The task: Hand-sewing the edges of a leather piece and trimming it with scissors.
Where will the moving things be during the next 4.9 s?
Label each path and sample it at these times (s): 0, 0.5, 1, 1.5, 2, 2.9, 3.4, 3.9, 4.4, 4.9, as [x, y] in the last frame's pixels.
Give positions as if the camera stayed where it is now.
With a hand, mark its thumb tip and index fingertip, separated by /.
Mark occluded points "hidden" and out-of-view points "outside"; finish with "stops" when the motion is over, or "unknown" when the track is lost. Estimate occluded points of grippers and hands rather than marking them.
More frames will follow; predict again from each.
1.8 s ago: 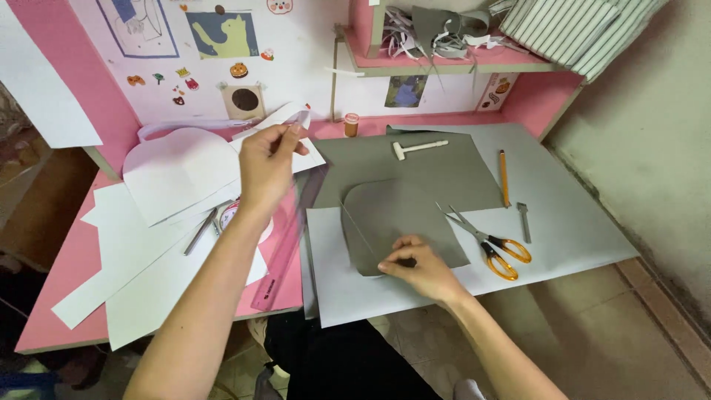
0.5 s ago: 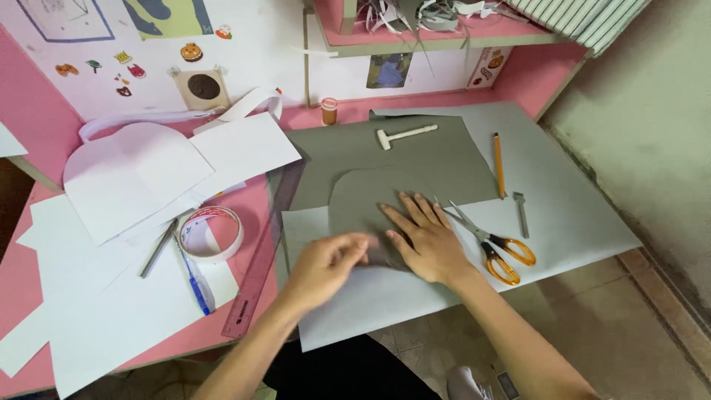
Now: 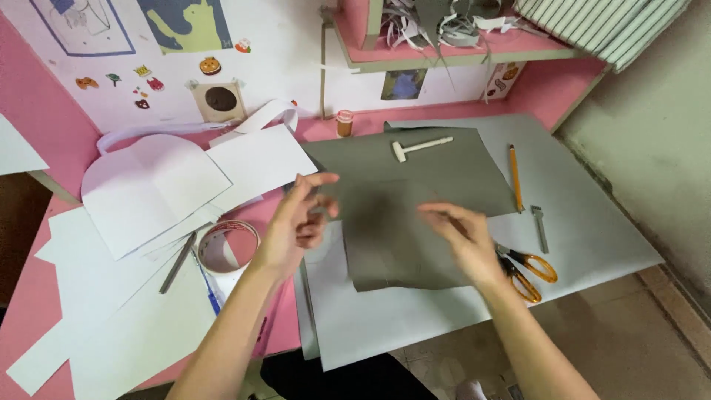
sewing needle with thread: [331, 206] [390, 210] [513, 141] [503, 165] [375, 274] [370, 274] [380, 276] [386, 267] [382, 251] [385, 237]
left hand: [302, 171]/[337, 176] [388, 202]/[387, 180] [360, 226]/[360, 185] [385, 297]/[385, 289] [368, 292]/[371, 289] [368, 288]/[369, 275] [358, 293]/[364, 292] [362, 284]/[365, 288] [367, 281]/[371, 280] [369, 285]/[374, 279]
right hand: [429, 220]/[418, 211] [391, 219]/[381, 212] [519, 149]/[520, 135] [516, 170]/[513, 164] [382, 274]/[373, 273] [383, 276]/[373, 272] [390, 273]/[384, 274] [393, 278]/[384, 269] [395, 260]/[386, 248] [393, 235]/[391, 238]

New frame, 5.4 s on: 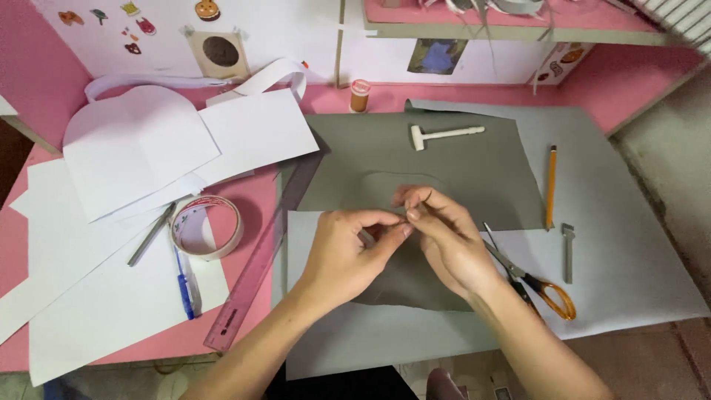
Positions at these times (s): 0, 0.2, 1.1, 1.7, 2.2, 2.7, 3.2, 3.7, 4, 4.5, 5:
sewing needle with thread: [408, 218] [418, 217] [428, 217] [366, 297] [368, 297] [368, 296] [370, 297] [367, 300] [363, 292] [369, 286] [366, 295]
left hand: [408, 234]/[405, 230] [420, 235]/[419, 234] [358, 304]/[363, 282] [348, 311]/[353, 305] [349, 308]/[350, 302] [348, 307]/[350, 301] [350, 307]/[349, 302] [351, 307]/[351, 298] [350, 304]/[351, 296] [346, 305]/[351, 293] [336, 300]/[347, 298]
right hand: [408, 209]/[402, 207] [424, 202]/[413, 201] [432, 220]/[427, 210] [381, 282]/[369, 285] [388, 284]/[365, 289] [389, 285]/[367, 292] [391, 285]/[368, 294] [386, 288]/[366, 299] [371, 286]/[367, 284] [371, 284]/[369, 279] [369, 297]/[367, 294]

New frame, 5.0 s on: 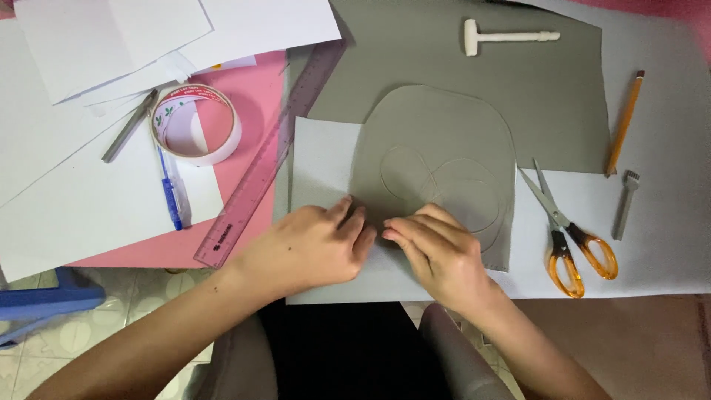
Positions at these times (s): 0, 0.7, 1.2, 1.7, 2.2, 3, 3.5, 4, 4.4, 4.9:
rounded grey leather piece: [433, 173] [428, 171] [433, 171] [438, 174] [446, 172] [430, 165] [446, 170] [446, 167] [443, 166] [440, 164]
orange-handled scissors: [563, 226] [563, 226] [563, 226] [563, 226] [563, 226] [563, 226] [573, 236] [484, 253] [464, 238] [462, 238]
sewing needle with thread: [383, 228] [380, 225] [388, 207] [398, 215] [415, 242] [388, 250] stops
left hand: [347, 229]/[360, 228] [351, 212]/[359, 220] [377, 211]/[377, 202] [389, 219]/[395, 215] [414, 204]/[415, 196] [396, 199]/[361, 208] [400, 196]/[348, 202] [404, 189]/[351, 197] [401, 184]/[347, 197] [396, 181]/[350, 197]
right hand: [388, 230]/[386, 227] [412, 221]/[392, 227] [404, 203]/[396, 200] [411, 203]/[398, 203] [429, 208]/[420, 208] [461, 224]/[460, 210] [572, 275]/[589, 254] [507, 308]/[514, 273] [488, 283]/[490, 263] [492, 278]/[483, 260]

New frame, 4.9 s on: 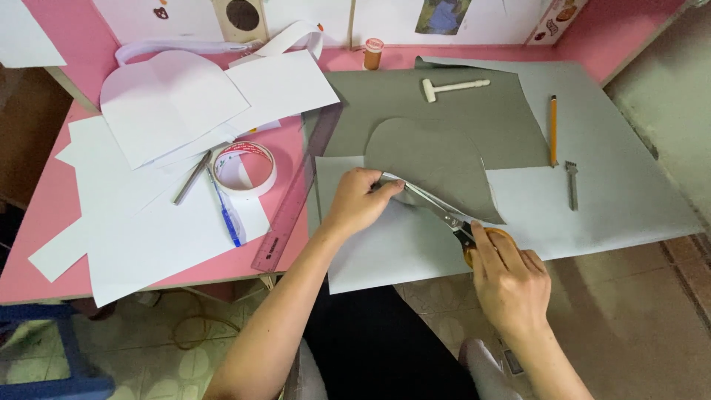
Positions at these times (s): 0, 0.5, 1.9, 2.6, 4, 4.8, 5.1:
orange-handled scissors: [459, 226] [447, 235] [443, 217] [530, 199] stops
sewing needle with thread: [407, 181] [407, 181] [407, 181] [419, 186] [265, 166] [197, 164] [414, 205]
left hand: [402, 185]/[372, 200] [401, 178]/[369, 194] [402, 187]/[382, 205] [404, 189]/[411, 177] [285, 181]/[288, 151] [228, 163]/[210, 159] [414, 209]/[397, 201]
right hand: [487, 240]/[476, 226] [457, 257]/[461, 266] [437, 239]/[437, 218] [518, 214]/[514, 180] [435, 203]/[435, 204] [431, 203]/[432, 220] [429, 206]/[431, 215]

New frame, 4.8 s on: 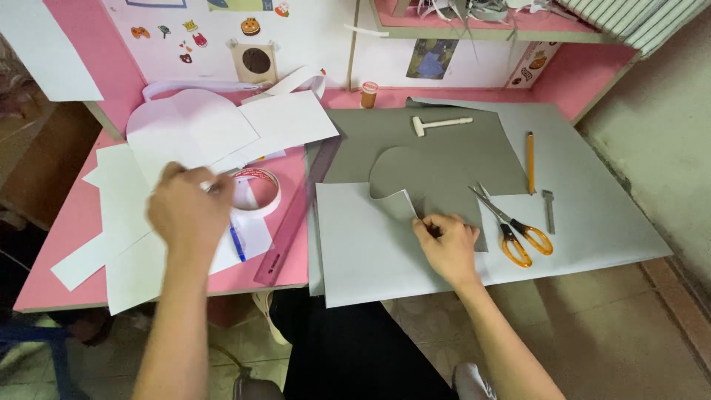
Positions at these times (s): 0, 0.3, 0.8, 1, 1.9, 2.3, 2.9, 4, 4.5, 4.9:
sewing needle with thread: [217, 183] [402, 221] [251, 173] [316, 186] [394, 219] [388, 218] [327, 220] [369, 235] [383, 230] [395, 211]
left hand: [240, 185]/[224, 182] [404, 228]/[389, 221] [269, 172]/[262, 186] [327, 196]/[317, 172] [392, 223]/[379, 241] [390, 218]/[370, 226] [327, 256]/[335, 183] [371, 235]/[367, 229] [371, 226]/[375, 222] [395, 208]/[408, 200]
right hand: [420, 223]/[421, 239] [418, 226]/[420, 235] [419, 223]/[420, 238] [417, 224]/[418, 237] [403, 222]/[398, 221] [404, 219]/[400, 219] [412, 223]/[403, 215] [410, 221]/[403, 216] [407, 235]/[397, 227] [423, 198]/[391, 170]

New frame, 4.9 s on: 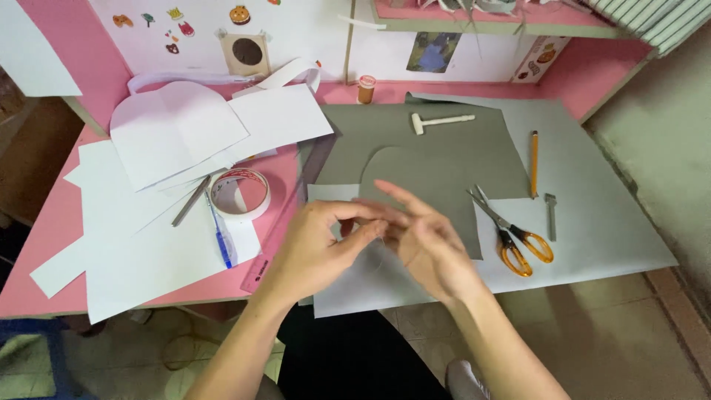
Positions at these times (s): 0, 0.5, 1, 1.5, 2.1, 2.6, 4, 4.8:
sewing needle with thread: [384, 227] [386, 230] [450, 199] [430, 219] [416, 205] [380, 228] stops
left hand: [383, 226]/[397, 217] [376, 222]/[388, 207] [354, 275]/[395, 237] [427, 249]/[429, 256] [373, 241]/[377, 234] [371, 243]/[374, 230] [367, 245]/[371, 233] [360, 242]/[365, 241]
right hand: [413, 216]/[381, 181] [385, 229]/[376, 225] [460, 203]/[453, 198] [441, 210]/[431, 205] [424, 203]/[413, 196] [391, 231]/[381, 226] [388, 229]/[378, 225] [382, 233]/[385, 233]

